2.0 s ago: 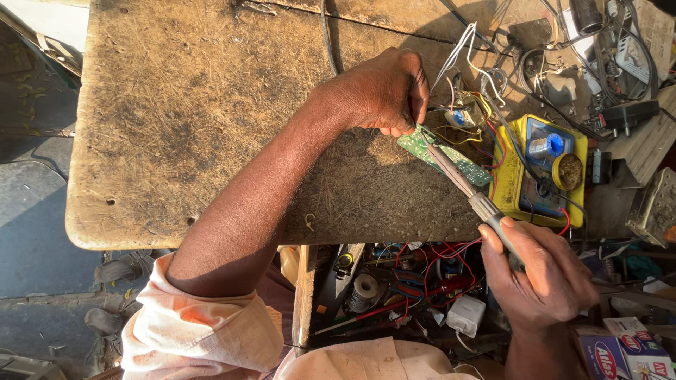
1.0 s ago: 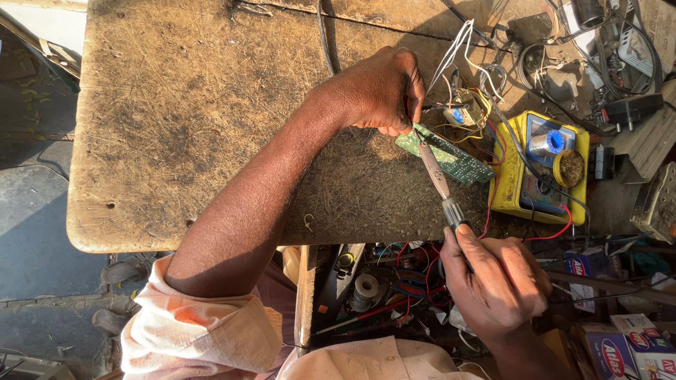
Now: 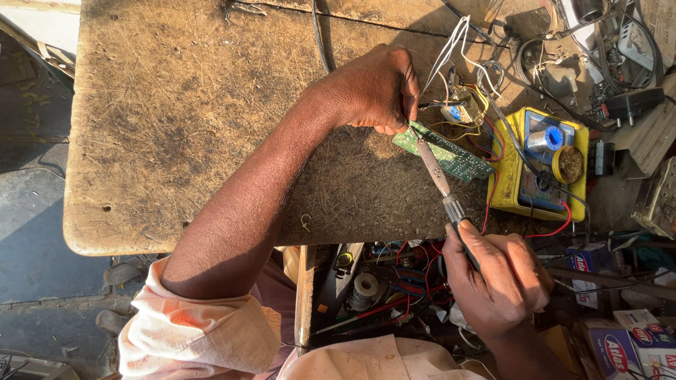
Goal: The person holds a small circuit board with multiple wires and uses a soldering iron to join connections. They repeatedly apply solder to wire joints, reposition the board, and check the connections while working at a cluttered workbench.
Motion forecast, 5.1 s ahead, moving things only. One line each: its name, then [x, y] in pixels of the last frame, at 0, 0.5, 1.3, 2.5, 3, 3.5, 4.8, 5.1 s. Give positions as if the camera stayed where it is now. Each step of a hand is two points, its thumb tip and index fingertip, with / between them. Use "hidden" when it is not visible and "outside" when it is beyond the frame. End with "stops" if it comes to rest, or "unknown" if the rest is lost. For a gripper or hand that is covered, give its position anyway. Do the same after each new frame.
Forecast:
soldering iron: [449, 201] [452, 202] hidden [629, 201] [629, 201] [629, 201] hidden [614, 202]
pair of white wires: [447, 52] [446, 51] [443, 50] [441, 52] [431, 54] [434, 54] [440, 52] [443, 50]
left hand: [406, 123]/[409, 118] [401, 124]/[403, 114] [397, 127]/[401, 112] [396, 130]/[401, 122] [387, 141]/[398, 130] [389, 140]/[399, 132] [395, 124]/[397, 118] [398, 123]/[402, 118]
right hand: [455, 231]/[467, 222] [456, 231]/[474, 228] [665, 294]/outside unknown

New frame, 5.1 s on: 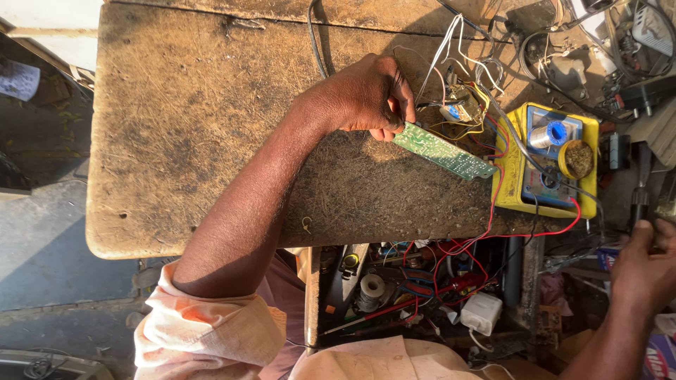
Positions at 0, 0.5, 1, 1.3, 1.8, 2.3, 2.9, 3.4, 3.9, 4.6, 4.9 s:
soldering iron: [640, 196] outside [586, 232] [484, 206] [470, 199] [455, 202] [429, 203] [428, 203] [433, 206] [649, 217] outside
left hand: [400, 124]/[405, 119] [404, 125]/[405, 115] [404, 122]/[404, 111] [408, 125]/[406, 116] [407, 123]/[406, 114] [409, 125]/[409, 117] [409, 123]/[407, 116] [409, 125]/[407, 120] [405, 123]/[403, 118] [406, 125]/[404, 112] [386, 137]/[384, 105]
right hand: [644, 227]/[651, 225] [668, 246]/outside [597, 257]/[612, 253] [494, 234]/[513, 230] [480, 223]/[496, 217] [463, 230]/[476, 219] [432, 230]/[440, 221] [431, 235]/[438, 222] [434, 233]/[448, 224] [642, 261]/[664, 269] outside

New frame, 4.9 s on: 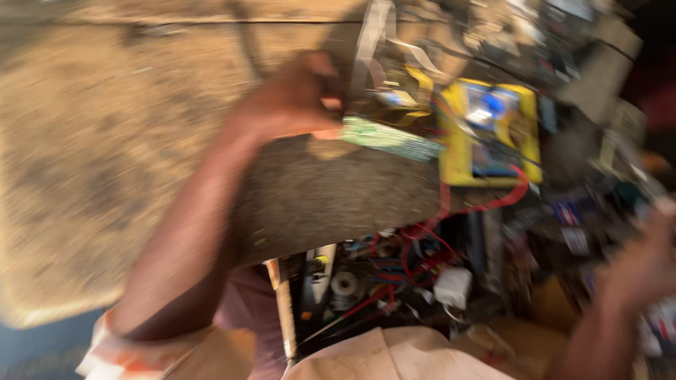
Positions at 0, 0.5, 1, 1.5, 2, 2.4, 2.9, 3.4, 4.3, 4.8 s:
soldering iron: [653, 192] [625, 187] [586, 148] [576, 152] stops
green circuit board: [391, 139] [385, 142] [399, 136] [392, 138] [388, 137] [385, 136] [383, 137] [383, 139] [369, 158] [367, 161]
dark gray power cord: [247, 42] [247, 42] [247, 42] [247, 42] [247, 42] [247, 42] [247, 42] [247, 42] outside outside
pair of white wires: [371, 37] [361, 39] [380, 35] [380, 36] [379, 35] [377, 38] [378, 38] [369, 52] [370, 73] [339, 89]
left hand: [336, 131]/[329, 98] [332, 131]/[333, 118] [355, 116]/[353, 111] [348, 119]/[350, 115] [356, 111]/[361, 110] [358, 110]/[363, 109] [359, 109]/[351, 102] [340, 99]/[348, 88] [360, 107]/[359, 89] [367, 40]/[372, 41]
right hand: [649, 208]/[661, 208] [639, 196]/[647, 193] [584, 179]/[594, 168] [408, 170]/[425, 151] [388, 156]/[397, 122] [389, 155]/[397, 122] [389, 157]/[396, 125] [386, 157]/[397, 127] [369, 167]/[372, 163] [363, 176]/[367, 163]

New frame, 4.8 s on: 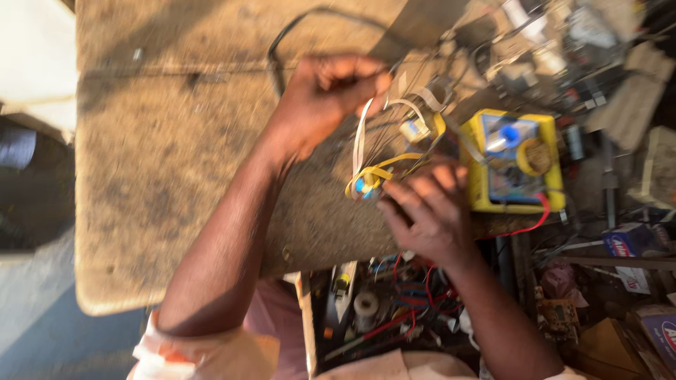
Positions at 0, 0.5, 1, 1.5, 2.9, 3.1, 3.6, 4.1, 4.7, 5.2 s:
green circuit board: [389, 186] [391, 185] [400, 184] [397, 186] [408, 158] [409, 158] [408, 156] [400, 170] [401, 187] [401, 184]
dark gray power cord: [317, 11] [262, 78] [264, 73] [406, 60] [401, 51] [402, 48] [408, 46] [405, 51] [411, 68] [411, 66]
pair of white wires: [362, 121] [361, 118] [341, 126] [356, 111] [376, 86] [378, 84] [380, 84] [381, 92] [372, 116] [377, 112]
left hand: [387, 79]/[393, 79] [385, 63]/[384, 74] [381, 63]/[377, 71] [366, 50]/[371, 58] [380, 43]/[373, 45] [384, 50]/[365, 43] [378, 46]/[356, 50] [390, 51]/[368, 52] [394, 62]/[394, 69] [376, 64]/[372, 85]
right hand: [385, 200]/[388, 187] [391, 200]/[396, 196] [417, 187]/[417, 175] [393, 198]/[393, 181] [421, 150]/[426, 146] [423, 149]/[426, 145] [420, 145]/[425, 141] [412, 172]/[418, 167] [400, 203]/[407, 197] [400, 196]/[407, 185]

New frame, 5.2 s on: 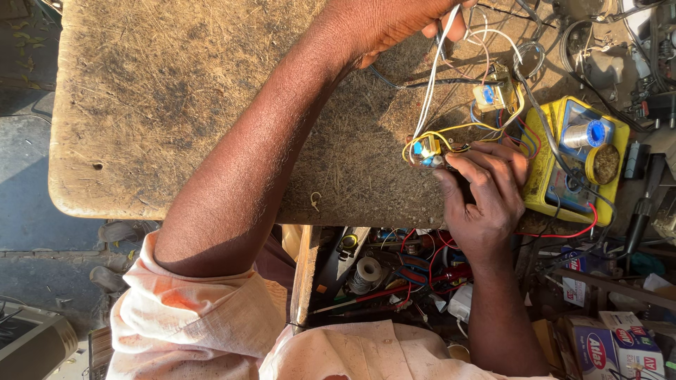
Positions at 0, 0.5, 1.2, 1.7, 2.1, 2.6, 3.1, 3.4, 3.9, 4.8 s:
green circuit board: [444, 154] [447, 130] [452, 126] [451, 128] [444, 143] [445, 159] [435, 160] stops
dark gray power cord: [530, 13] outside outside outside outside [530, 11] outside outside outside outside
pair of white wires: [435, 65] [429, 45] [430, 39] [432, 48] [434, 54] [440, 70] [417, 64] [386, 61] [315, 48] [340, 49]
left hand: [461, 4]/[440, 31] outside outside unknown
right hand: [436, 167]/[451, 158] [462, 128]/[468, 120] [470, 117]/[475, 107] [469, 121]/[475, 110] [456, 150]/[463, 140] [440, 175]/[443, 172] [437, 180]/[446, 167] [444, 190]/[459, 186] [564, 271]/[567, 268] outside

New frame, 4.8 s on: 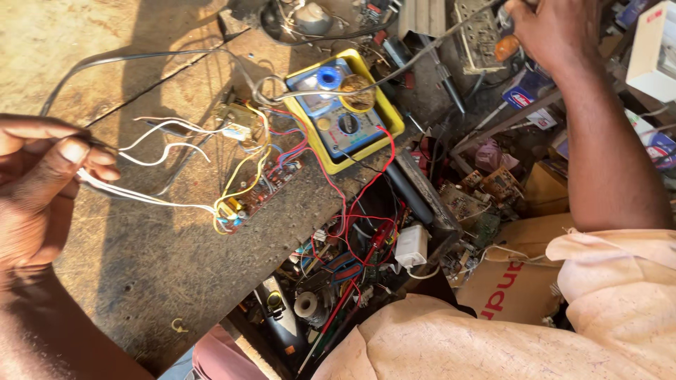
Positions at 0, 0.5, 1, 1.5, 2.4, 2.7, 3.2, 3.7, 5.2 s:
dark gray power cord: [158, 54] [151, 54] [149, 53] [114, 60] [101, 61] [104, 61] [100, 60] stops
pair of white wires: [121, 192] [129, 197] [149, 194] [160, 198] [176, 193] [182, 189] [199, 190] [196, 179] [204, 178]
left hand: [79, 148]/[82, 152] [93, 145]/[88, 141] [124, 138]/[122, 129] [145, 139]/[145, 130] [167, 131]/[174, 127] [190, 140]/[185, 106] [222, 151]/[211, 121] [211, 135]/[206, 107] [209, 123]/[210, 120]
right hand: [517, 9]/[532, 9] [505, 24]/[522, 19] [501, 31]/[507, 24] [341, 159]/[338, 128] [255, 147]/[245, 127] [247, 139]/[239, 124] [220, 137]/[209, 121] [217, 128]/[203, 115] [247, 121]/[240, 109]

